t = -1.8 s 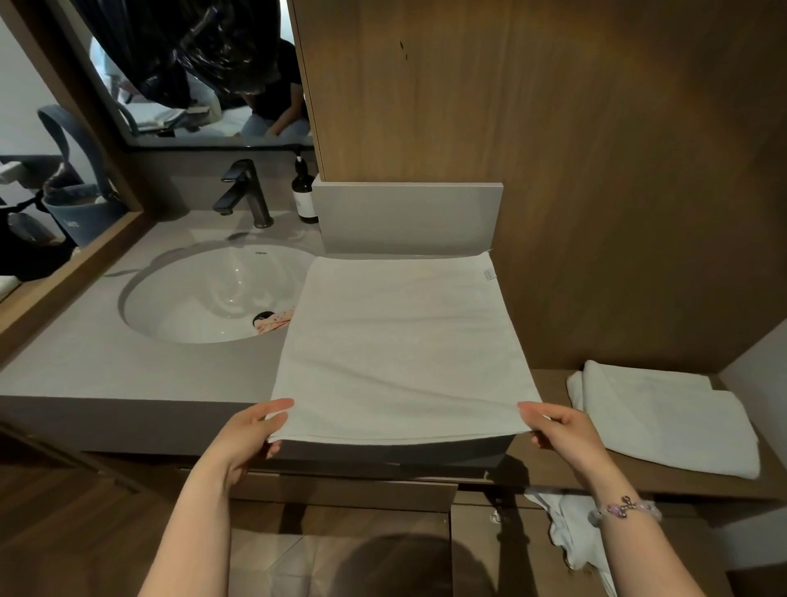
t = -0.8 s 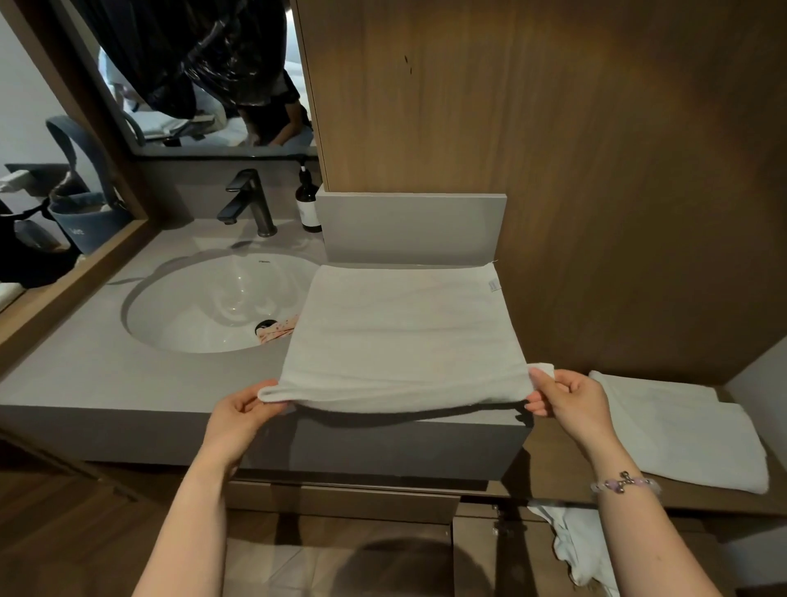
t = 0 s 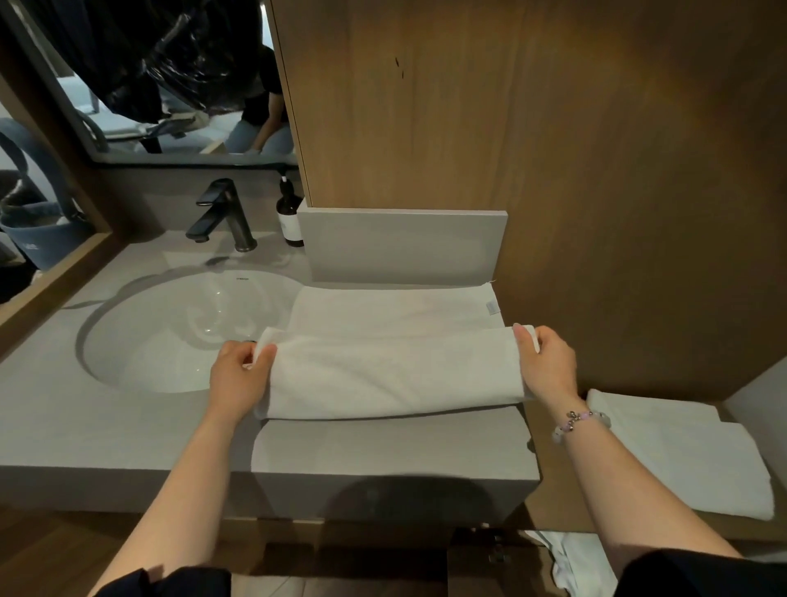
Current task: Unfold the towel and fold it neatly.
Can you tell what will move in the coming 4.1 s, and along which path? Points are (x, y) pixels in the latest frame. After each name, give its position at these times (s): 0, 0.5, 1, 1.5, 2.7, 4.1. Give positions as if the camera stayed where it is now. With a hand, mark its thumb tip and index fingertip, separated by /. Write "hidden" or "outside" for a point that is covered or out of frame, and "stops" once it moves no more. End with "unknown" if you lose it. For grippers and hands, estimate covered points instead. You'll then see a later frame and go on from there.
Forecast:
left hand: (268, 345)/(264, 369) (275, 329)/(276, 342) (279, 333)/(274, 343) (279, 327)/(275, 342) (376, 362)/(358, 331) (306, 299)/(291, 300)
right hand: (519, 326)/(520, 346) (499, 316)/(509, 337) (495, 318)/(507, 340) (495, 326)/(506, 344) (426, 359)/(448, 328) (486, 304)/(485, 303)

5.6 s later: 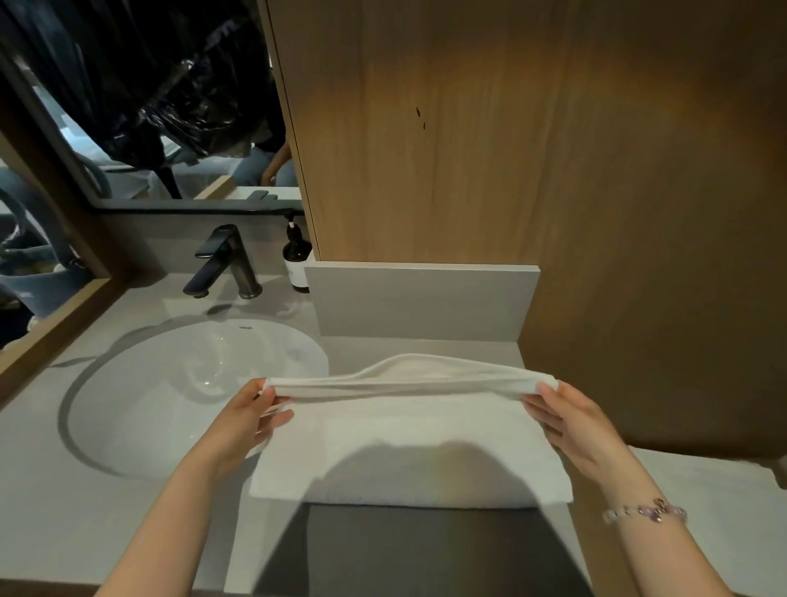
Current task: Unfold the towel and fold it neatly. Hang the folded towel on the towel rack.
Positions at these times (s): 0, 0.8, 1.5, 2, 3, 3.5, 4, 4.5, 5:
white hand towel: (412, 431) (412, 460) (407, 424) (399, 429) (409, 433) (407, 433) (402, 432) (397, 444) (407, 377)
left hand: (271, 387)/(290, 389) (271, 433)/(277, 447) (278, 430)/(275, 418) (265, 444)/(266, 424) (393, 411)/(378, 376) (366, 430)/(306, 383) (320, 411)/(281, 392) (309, 440)/(274, 415) (351, 342)/(308, 372)
right hand: (530, 383)/(531, 382) (541, 422)/(542, 447) (521, 430)/(526, 415) (507, 450)/(532, 406) (421, 421)/(427, 371) (448, 404)/(480, 365) (464, 392)/(489, 354) (381, 416)/(394, 400) (379, 321)/(383, 327)

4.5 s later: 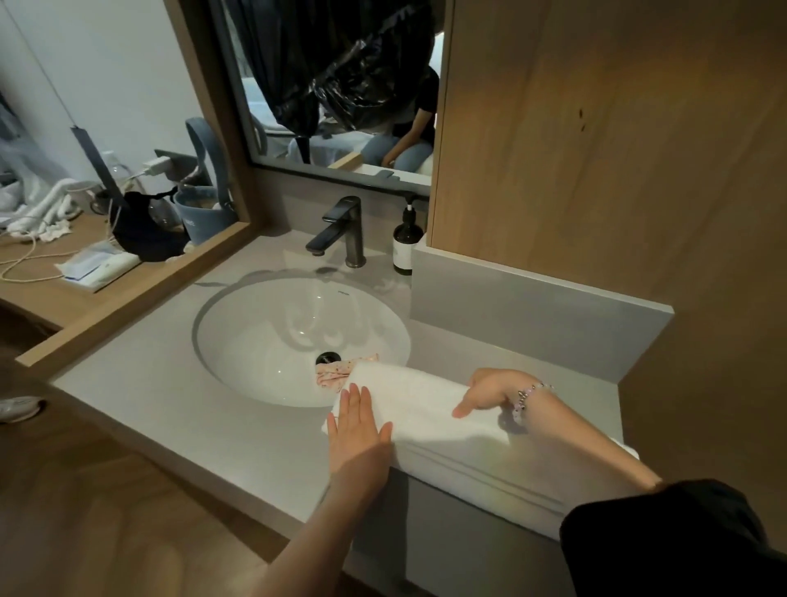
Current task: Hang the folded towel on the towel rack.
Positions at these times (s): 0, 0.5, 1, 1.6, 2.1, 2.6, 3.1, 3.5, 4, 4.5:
white hand towel: (461, 443) (491, 382) (732, 248) hidden hidden hidden hidden hidden hidden hidden
left hand: (381, 410)/(355, 377) (445, 331)/(395, 348) (713, 89)/(685, 109) unknown
right hand: (451, 411)/(466, 401) (478, 318)/(481, 325) outside unknown

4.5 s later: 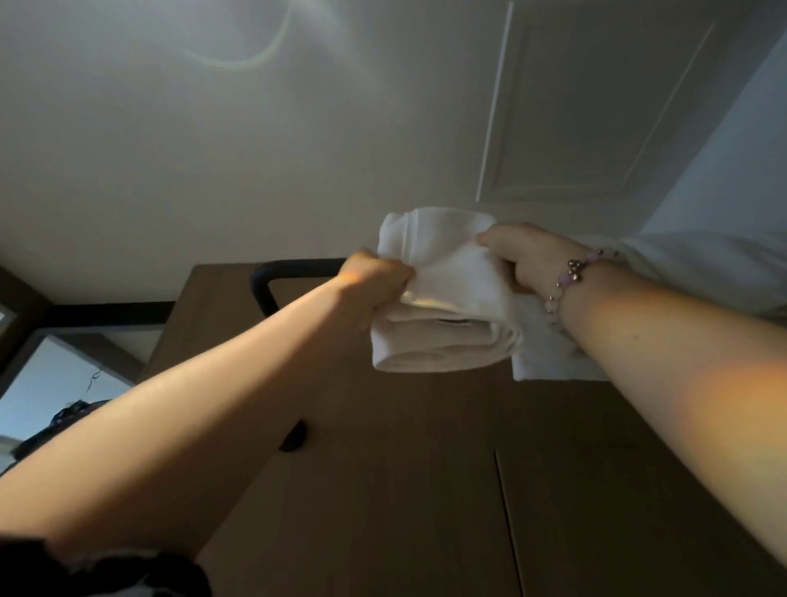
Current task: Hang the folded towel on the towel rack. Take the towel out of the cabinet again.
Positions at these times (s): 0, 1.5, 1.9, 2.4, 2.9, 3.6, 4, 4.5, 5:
white hand towel: (443, 289) (446, 295) (467, 305) (470, 302) (471, 297) hidden hidden hidden hidden
left hand: (416, 272)/(405, 273) (450, 299)/(429, 311) (478, 314)/(450, 331) (462, 314)/(441, 332) (465, 325)/(435, 328) outside unknown
right hand: (477, 239)/(466, 255) (468, 300)/(454, 316) (497, 317)/(491, 327) (499, 325)/(489, 334) (493, 325)/(501, 328) outside unknown

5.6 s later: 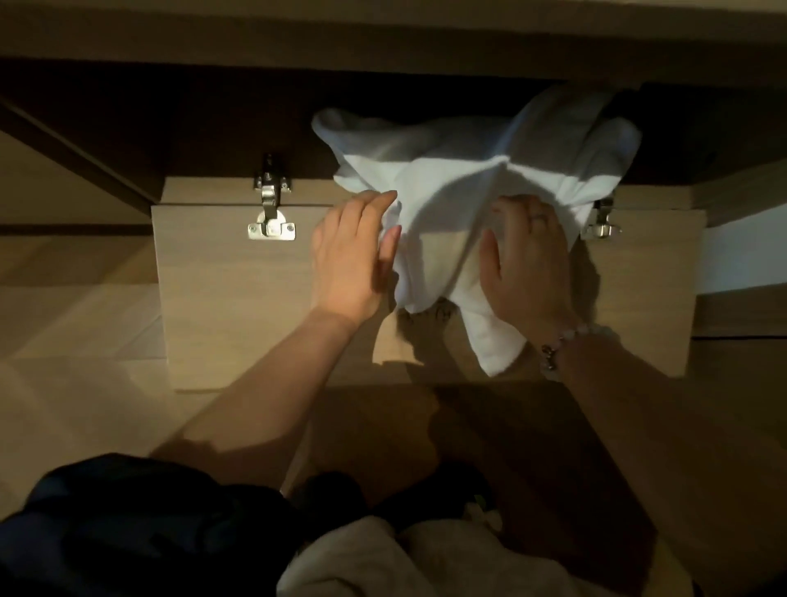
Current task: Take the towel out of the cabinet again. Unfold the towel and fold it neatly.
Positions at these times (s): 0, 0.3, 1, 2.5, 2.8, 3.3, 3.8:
white hand towel: (473, 209) (470, 220) (486, 248) (508, 137) hidden hidden hidden
left hand: (390, 223)/(384, 196) (415, 191)/(400, 160) (431, 163)/(428, 195) (479, 53)/(470, 46) unknown
right hand: (490, 226)/(501, 205) (487, 200)/(493, 183) (534, 191)/(543, 158) outside unknown

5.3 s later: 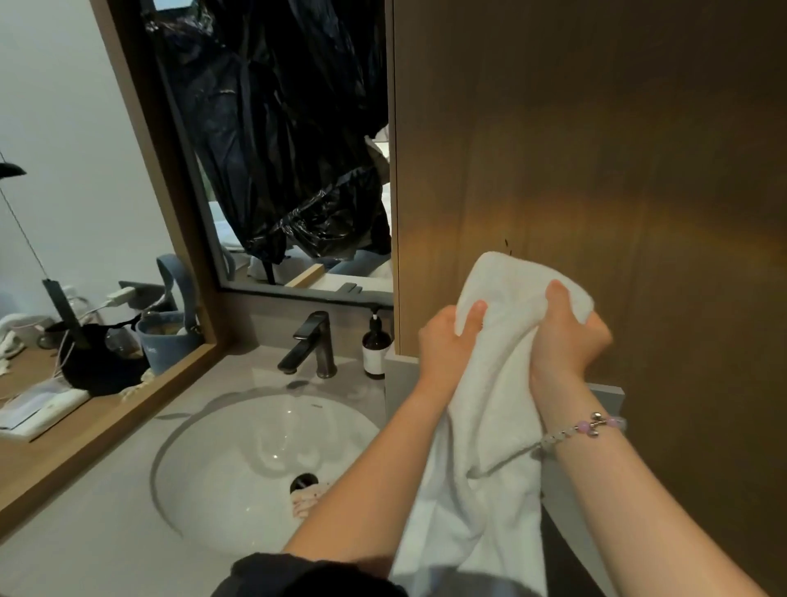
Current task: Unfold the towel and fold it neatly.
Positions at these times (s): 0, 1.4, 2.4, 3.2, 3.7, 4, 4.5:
white hand towel: (494, 425) (463, 464) (438, 458) (434, 453) (439, 444) (452, 435) (418, 430)
left hand: (482, 300)/(476, 328) (464, 389)/(461, 401) (421, 423)/(402, 427) (423, 369)/(406, 385) (423, 391)/(399, 395) (391, 347)/(390, 358) (403, 309)/(402, 318)
right hand: (556, 281)/(556, 291) (507, 386)/(499, 386) (511, 342)/(504, 385) (485, 352)/(475, 361) (535, 345)/(524, 381) (568, 341)/(556, 382) (435, 356)/(457, 389)

